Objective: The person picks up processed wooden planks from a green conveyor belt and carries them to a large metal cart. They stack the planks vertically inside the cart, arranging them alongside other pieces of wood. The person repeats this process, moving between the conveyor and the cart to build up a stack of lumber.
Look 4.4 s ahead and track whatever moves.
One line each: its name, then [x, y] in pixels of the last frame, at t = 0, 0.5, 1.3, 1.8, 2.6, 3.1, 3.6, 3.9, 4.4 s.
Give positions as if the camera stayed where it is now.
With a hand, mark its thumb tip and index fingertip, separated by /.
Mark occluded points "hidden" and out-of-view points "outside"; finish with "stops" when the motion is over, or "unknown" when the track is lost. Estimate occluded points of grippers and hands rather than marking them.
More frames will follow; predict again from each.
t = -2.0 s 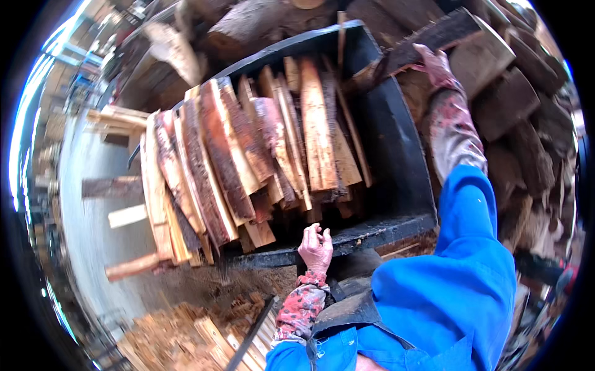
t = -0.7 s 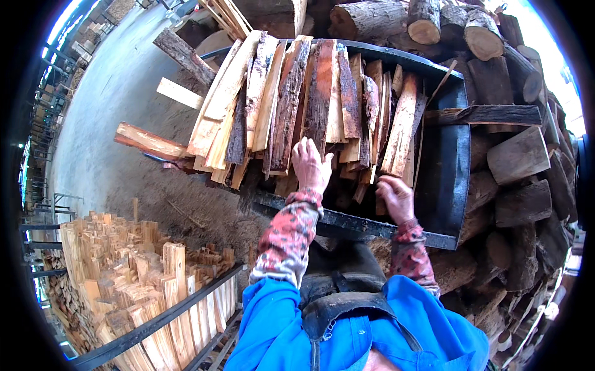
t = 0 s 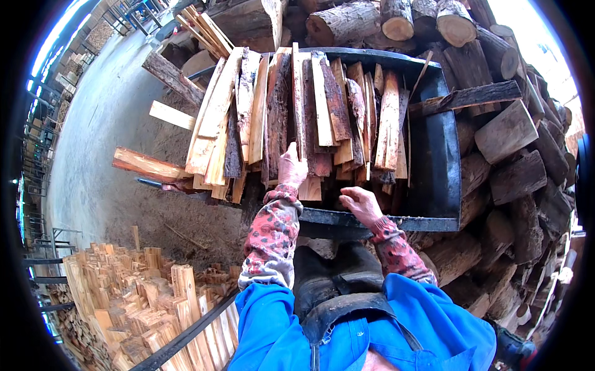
reddish bark slab: [297, 102] [294, 102] [287, 103] [291, 109] [405, 109] [500, 162] [474, 173] [469, 175] [466, 166]
pale flat plank: hidden hidden [308, 118] [325, 123] stops
left hand: [302, 158]/[295, 143] [288, 156]/[279, 143] [281, 152]/[276, 146] [287, 159]/[279, 150] [319, 211]/[308, 193] [336, 235]/[333, 228] [346, 240]/[341, 235] [344, 252]/[339, 248] [319, 274]/[314, 272]
right hand: [341, 198]/[342, 192] [291, 158]/[301, 150] [322, 158]/[315, 150] [351, 179]/[350, 172] [387, 124]/[389, 104] [509, 162]/[508, 159] [484, 173]/[484, 174] [464, 182]/[462, 187] [445, 194]/[453, 187]

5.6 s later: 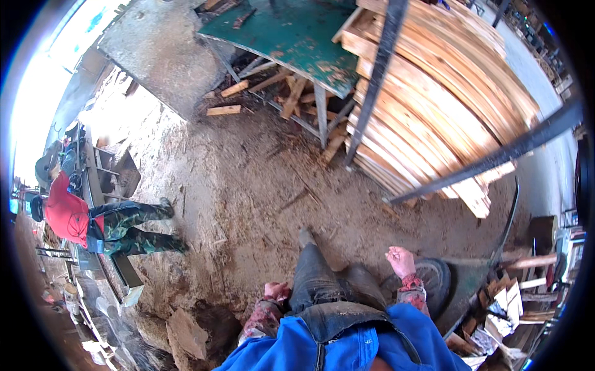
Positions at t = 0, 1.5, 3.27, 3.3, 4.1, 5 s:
short dark bark strip: hidden [237, 18] [195, 37] [191, 38] [186, 41] [218, 21]
wavy bark-edged plank: hidden hidden [208, 8] [208, 8] [219, 13] [215, 16]
left hand: [287, 283]/[285, 288] [235, 198]/[236, 206] [196, 37]/[203, 36] [194, 38]/[201, 37] [191, 45]/[194, 45] [219, 22]/[220, 22]
right hand: [387, 254]/[391, 250] [287, 61]/[291, 58] [199, 38]/[203, 35] [202, 34]/[206, 30] [234, 21]/[236, 22] [227, 27]/[230, 20]

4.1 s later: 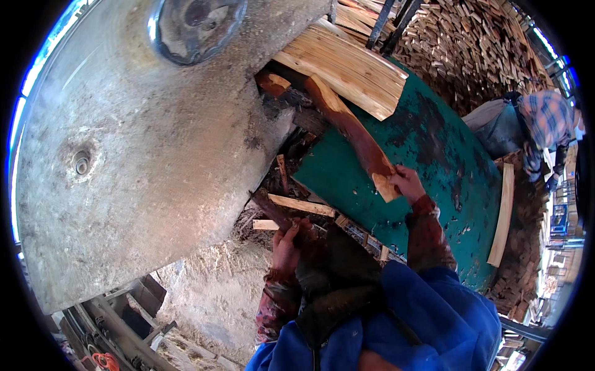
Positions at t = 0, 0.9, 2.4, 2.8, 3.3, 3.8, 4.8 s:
short dark bark strip: [284, 219] [357, 169] [318, 173] [320, 174] [309, 170] [311, 174] [313, 173]
wavy bark-edged plank: [353, 137] [373, 179] [329, 171] [331, 175] [345, 194] [341, 177] [341, 177]
rough dark bark slab: hidden hidden [270, 88] [295, 95] [326, 166] [332, 183] [333, 184]
long narrow bark-backed plank: hidden hidden [311, 73] [311, 73] [311, 73] [311, 73] [318, 89]
left hand: [296, 227]/[299, 219] [362, 175]/[353, 164] [331, 180]/[327, 173] [329, 179]/[328, 174] [320, 177]/[326, 177] [332, 179]/[325, 174] [332, 178]/[325, 175]
right hand: [390, 178]/[388, 175] [394, 214]/[400, 195] [278, 103]/[271, 82] [325, 120]/[316, 105] [387, 211]/[373, 196] [369, 175]/[370, 160] [354, 123]/[361, 100]

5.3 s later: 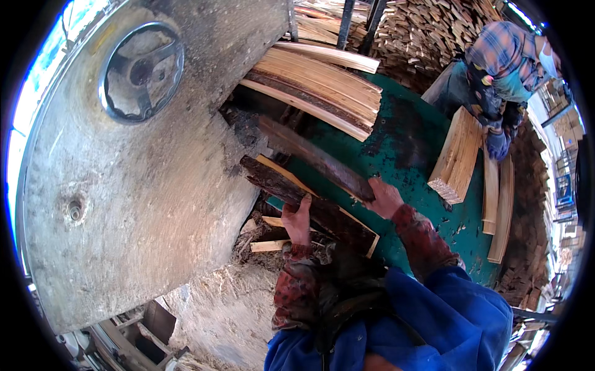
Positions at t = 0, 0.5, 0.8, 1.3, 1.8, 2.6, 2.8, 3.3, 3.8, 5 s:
short dark bark strip: [290, 195] [293, 196] [294, 197] [295, 200] [294, 203] [298, 204] stops
wavy bark-edged plank: [318, 198] [313, 206] [310, 202] [310, 205] [311, 210] [314, 207] [313, 206] hidden hidden hidden
rough dark bark slab: [311, 202] [312, 190] [311, 190] [312, 190] [313, 193] [312, 195] [311, 196] [307, 192] [299, 186] [307, 191]
long narrow bark-backed plank: [316, 160] [318, 173] [328, 181] [327, 182] [328, 184] [313, 173] [310, 170] [324, 182] stops
broad plank with jagged end: hidden hidden hidden hidden hidden [252, 96] [252, 96] [249, 97] [264, 101] [270, 117]
left hand: [306, 196]/[300, 194] [310, 200]/[305, 200] [312, 202]/[310, 205] [321, 207]/[316, 210] [323, 211]/[318, 213] [322, 209]/[320, 214] [323, 209]/[321, 215] [326, 210]/[323, 213] stops
right hand: [365, 203]/[370, 185] [355, 223]/[364, 197] [347, 231]/[358, 197] [349, 232]/[357, 200] [347, 239]/[357, 201] [347, 211]/[349, 193] [325, 192]/[326, 175] [264, 118]/[270, 98] [255, 112]/[264, 97] [310, 144]/[316, 132]

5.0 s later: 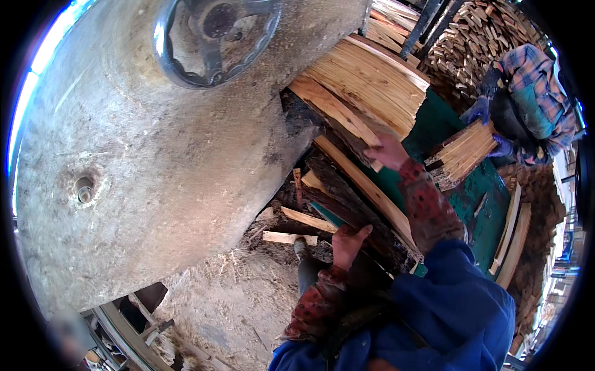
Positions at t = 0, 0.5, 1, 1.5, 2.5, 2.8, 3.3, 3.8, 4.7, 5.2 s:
rough dark bark slab: [351, 199] [359, 222] [363, 233] hidden hidden hidden hidden hidden hidden hidden
broad plank with jagged end: [337, 116] [371, 197] [380, 217] [381, 212] [377, 208] [374, 207] [367, 205] [367, 206] [356, 201] [352, 199]
right hand: [366, 152]/[372, 141] [404, 249]/[410, 240] [413, 252]/[416, 237] [374, 248]/[381, 225] [377, 248]/[385, 224] [377, 247]/[385, 224] [379, 247]/[387, 222] [381, 246]/[388, 221] [358, 137]/[375, 119] [360, 133]/[376, 120]

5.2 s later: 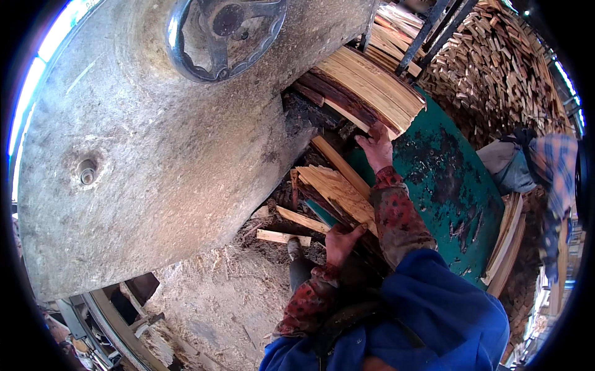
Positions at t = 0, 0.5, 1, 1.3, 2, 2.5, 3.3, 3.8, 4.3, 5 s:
broad plank with jagged end: [346, 199] [353, 203] [355, 202] [357, 203] [357, 212] [352, 208] [356, 207] [355, 207] hidden hidden
long reddish-brown bark slab: [310, 94] [317, 101] [311, 96] [326, 109] [374, 194] [364, 222] [366, 228] [377, 224] [359, 214] [361, 215]
right hand: [358, 136]/[374, 125] [333, 124]/[340, 100] [313, 109]/[315, 87] [346, 132]/[344, 110] [421, 252]/[426, 227] [418, 264]/[414, 249] [414, 270]/[410, 257] [420, 264]/[418, 250] [382, 222]/[382, 208] [427, 175]/[441, 159]

